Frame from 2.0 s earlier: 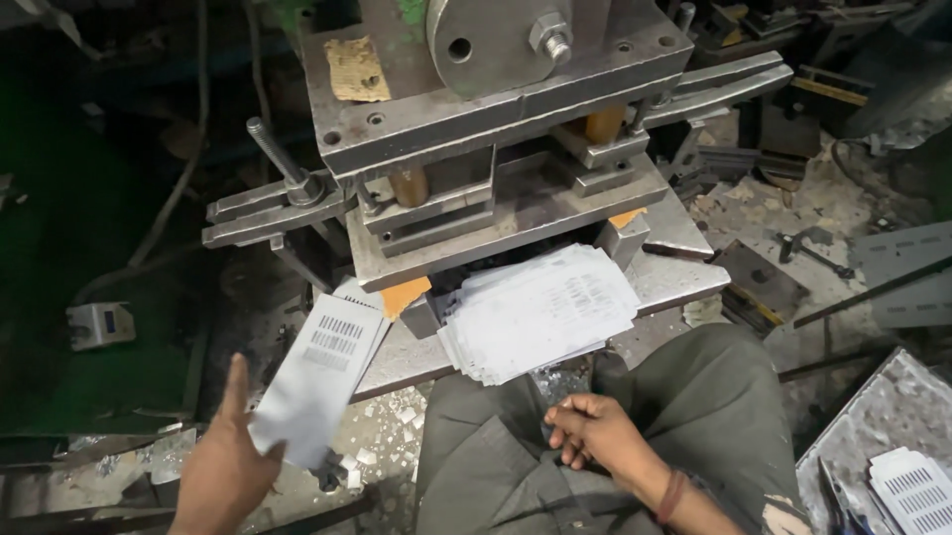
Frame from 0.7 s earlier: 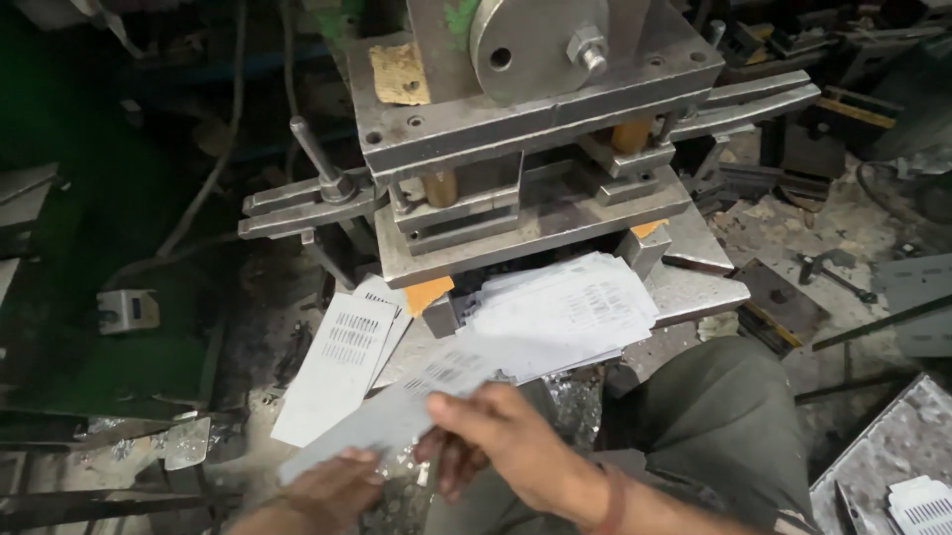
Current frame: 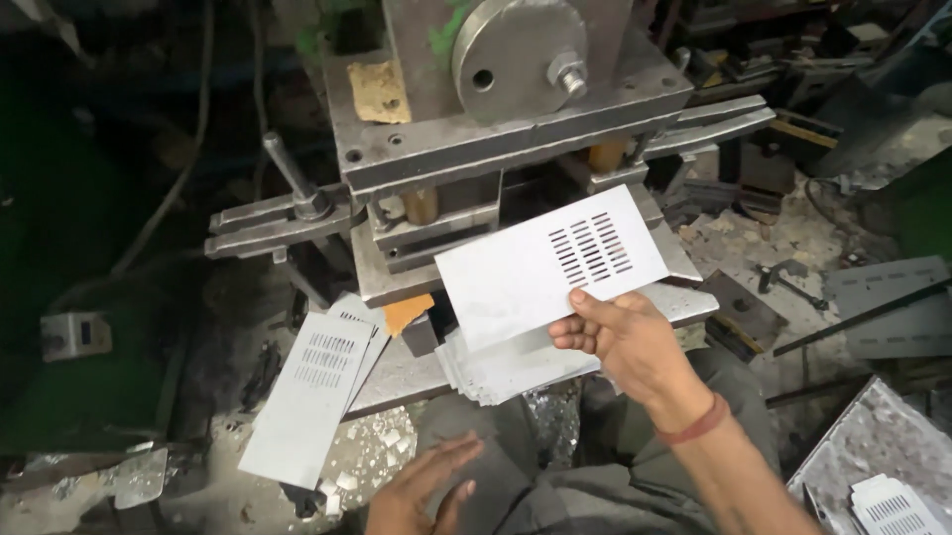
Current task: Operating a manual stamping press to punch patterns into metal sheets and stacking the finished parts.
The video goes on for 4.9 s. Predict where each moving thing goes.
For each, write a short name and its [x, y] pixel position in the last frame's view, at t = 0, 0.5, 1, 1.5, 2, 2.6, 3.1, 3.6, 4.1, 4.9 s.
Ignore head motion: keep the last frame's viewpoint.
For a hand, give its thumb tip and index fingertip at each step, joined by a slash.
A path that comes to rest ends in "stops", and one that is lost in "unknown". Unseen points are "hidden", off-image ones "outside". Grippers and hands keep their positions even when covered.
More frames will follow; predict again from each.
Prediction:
slotted metal sheet: [550, 267] [549, 215] [557, 199] [553, 185] [555, 181] [555, 180] [551, 184] [548, 332] [559, 353] [559, 353]
slotted metal sheet: [306, 400] [306, 400] [306, 400] [306, 400] [306, 400] [354, 386] [297, 415] [427, 396] [539, 300] [545, 186]
left hand: [471, 490]/[481, 449] [469, 497]/[477, 463] [463, 496]/[466, 465] [362, 423]/[296, 360] [369, 433]/[320, 361] [363, 445]/[308, 372] [318, 481]/[269, 417] [451, 494]/[409, 397] [495, 412]/[436, 316] [375, 416]/[321, 361]
right hand: [577, 295]/[561, 295] [546, 255]/[531, 254] [546, 236]/[526, 239] [551, 208]/[542, 195] [548, 206]/[533, 201] [544, 209]/[526, 205] [546, 204]/[526, 203] [584, 362]/[578, 383] [579, 321]/[560, 312] [549, 210]/[540, 206]

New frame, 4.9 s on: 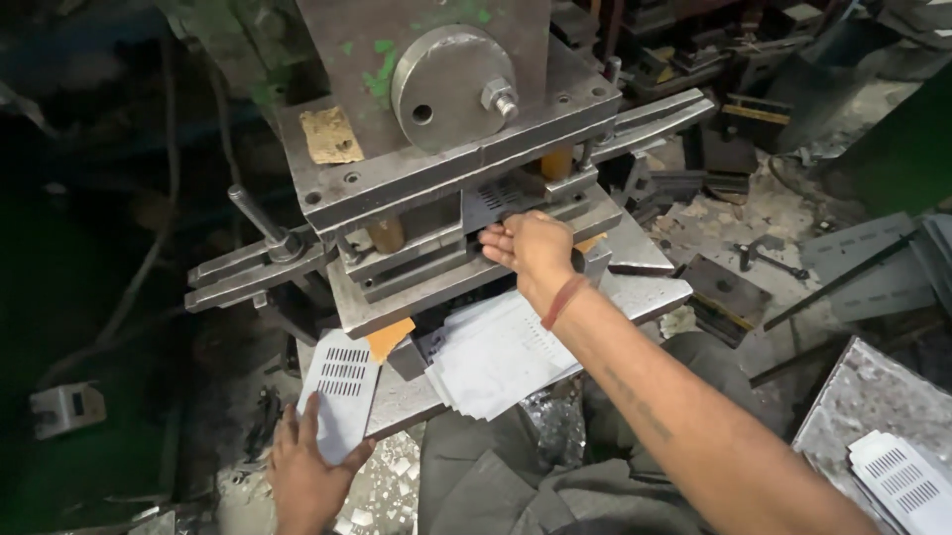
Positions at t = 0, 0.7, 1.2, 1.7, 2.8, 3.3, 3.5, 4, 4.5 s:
slotted metal sheet: [498, 202] [495, 199] [491, 200] [490, 210] [500, 359] stops
slotted metal sheet: [338, 394] [338, 394] [324, 395] [293, 422] [487, 326] [491, 206] [495, 197] [484, 211] [468, 262]
slotted metal sheet: hidden hidden hidden [337, 402] [337, 402] [337, 402] [337, 402] [333, 392] [274, 424]
left hand: [371, 445]/[311, 398] [371, 447]/[310, 401] [360, 452]/[305, 398] [327, 503]/[270, 442] [500, 420]/[471, 327] [359, 432]/[302, 377] [379, 455]/[298, 401] [357, 460]/[294, 396] [324, 514]/[272, 436]
right hand: [511, 222]/[503, 220] [502, 223]/[484, 221] [493, 223]/[478, 222] [499, 224]/[482, 223] [547, 343]/[535, 352] [506, 229]/[501, 223] [503, 226]/[490, 220] [497, 228]/[482, 225] [524, 270]/[514, 275]

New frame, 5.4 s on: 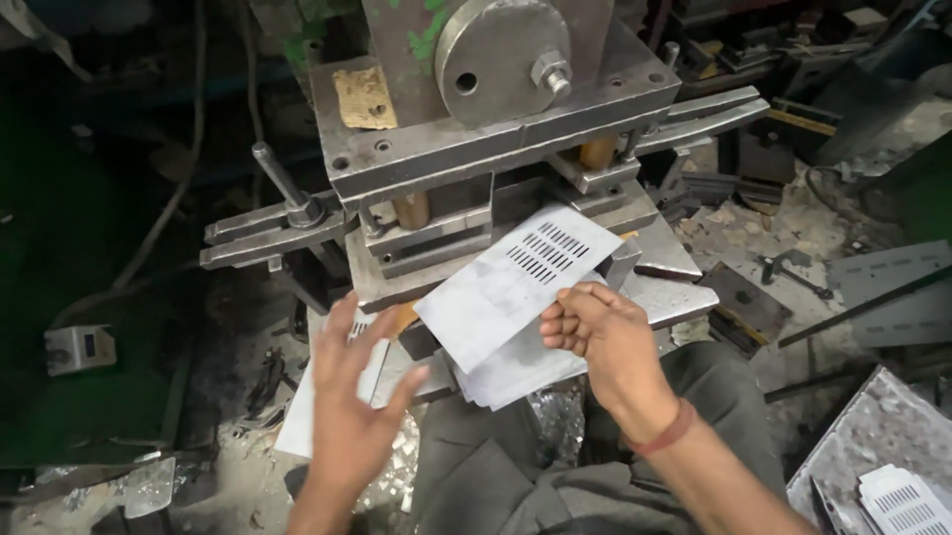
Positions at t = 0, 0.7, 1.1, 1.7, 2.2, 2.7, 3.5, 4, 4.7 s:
slotted metal sheet: [516, 285] [512, 236] [518, 178] [509, 182] [511, 192] [537, 323] [497, 350] stops
slotted metal sheet: [315, 398] [315, 398] [315, 398] [325, 367] [293, 388] [314, 383] [525, 233] [521, 185] [525, 181]
left hand: [429, 376]/[402, 318] [381, 425]/[324, 362] [380, 420]/[324, 360] [366, 434]/[317, 362] [323, 457]/[273, 385] [347, 482]/[306, 395] [400, 400]/[366, 340] [375, 423]/[316, 365] [375, 422]/[319, 367]
right hand: [569, 298]/[560, 303] [564, 254]/[549, 255] [538, 204]/[520, 199] [522, 209]/[505, 206] [530, 206]/[509, 198] [591, 348]/[583, 365] [562, 244]/[549, 249] [534, 210]/[524, 209] [527, 207]/[505, 203]

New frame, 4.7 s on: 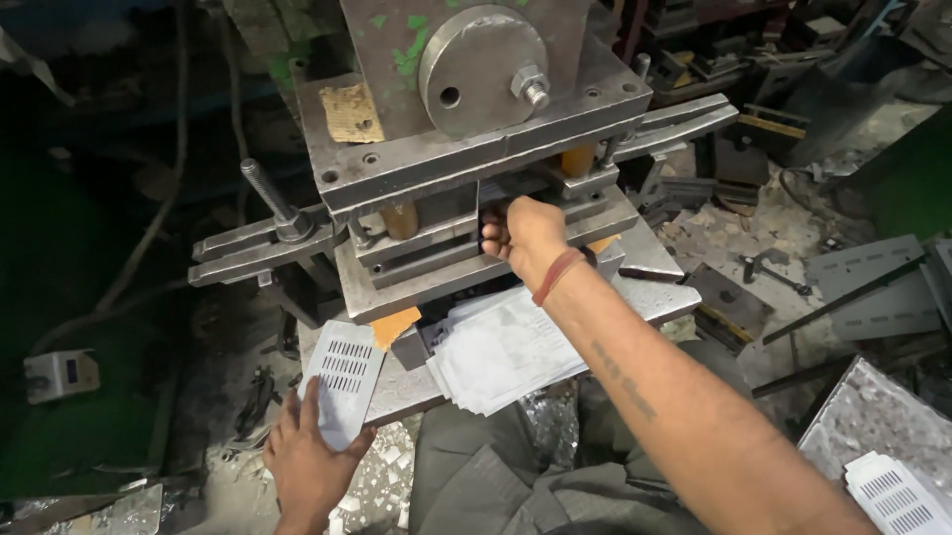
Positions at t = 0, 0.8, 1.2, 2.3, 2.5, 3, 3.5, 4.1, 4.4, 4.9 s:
slotted metal sheet: [513, 190] [503, 200] [516, 287] [511, 349] [511, 349] [511, 349] [511, 349] hidden hidden hidden
slotted metal sheet: [341, 382] [339, 388] [330, 399] [523, 193] [517, 189] [517, 191] [505, 202] [551, 332] [510, 356] [510, 356]
slotted metal sheet: hidden hidden [354, 392] [354, 392] [354, 392] [350, 388] [297, 421] [452, 391] [516, 349] [516, 200]
left hand: [370, 436]/[312, 382] [360, 454]/[303, 386] [345, 463]/[288, 391] [368, 439]/[301, 381] [368, 440]/[300, 384] [366, 458]/[304, 382] [320, 493]/[240, 422] [437, 496]/[387, 382] [518, 447]/[471, 330] [465, 452]/[429, 377]
right hand: [516, 215]/[495, 213] [521, 213]/[502, 208] [569, 309]/[556, 313] [530, 219]/[527, 214] [529, 214]/[512, 208] [518, 219]/[500, 218] [524, 216]/[504, 210] [584, 355]/[583, 384] [544, 384]/[532, 390] [529, 222]/[521, 218]

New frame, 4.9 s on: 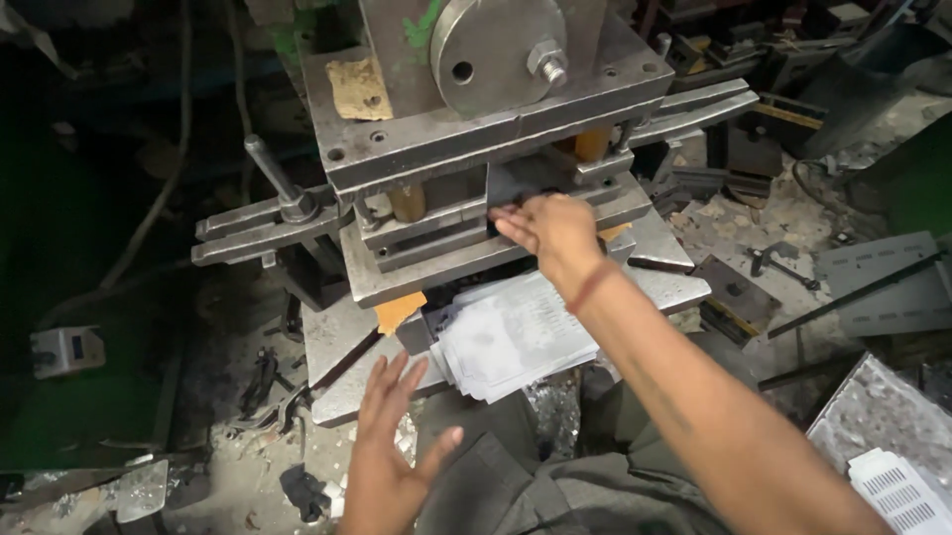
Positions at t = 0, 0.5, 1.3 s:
slotted metal sheet: [518, 181] [513, 176] [502, 249]
left hand: [462, 435]/[426, 361] [473, 469]/[456, 404] [493, 478]/[493, 437]
right hand: [530, 207]/[522, 203] [523, 200]/[509, 195] [560, 267]/[552, 277]

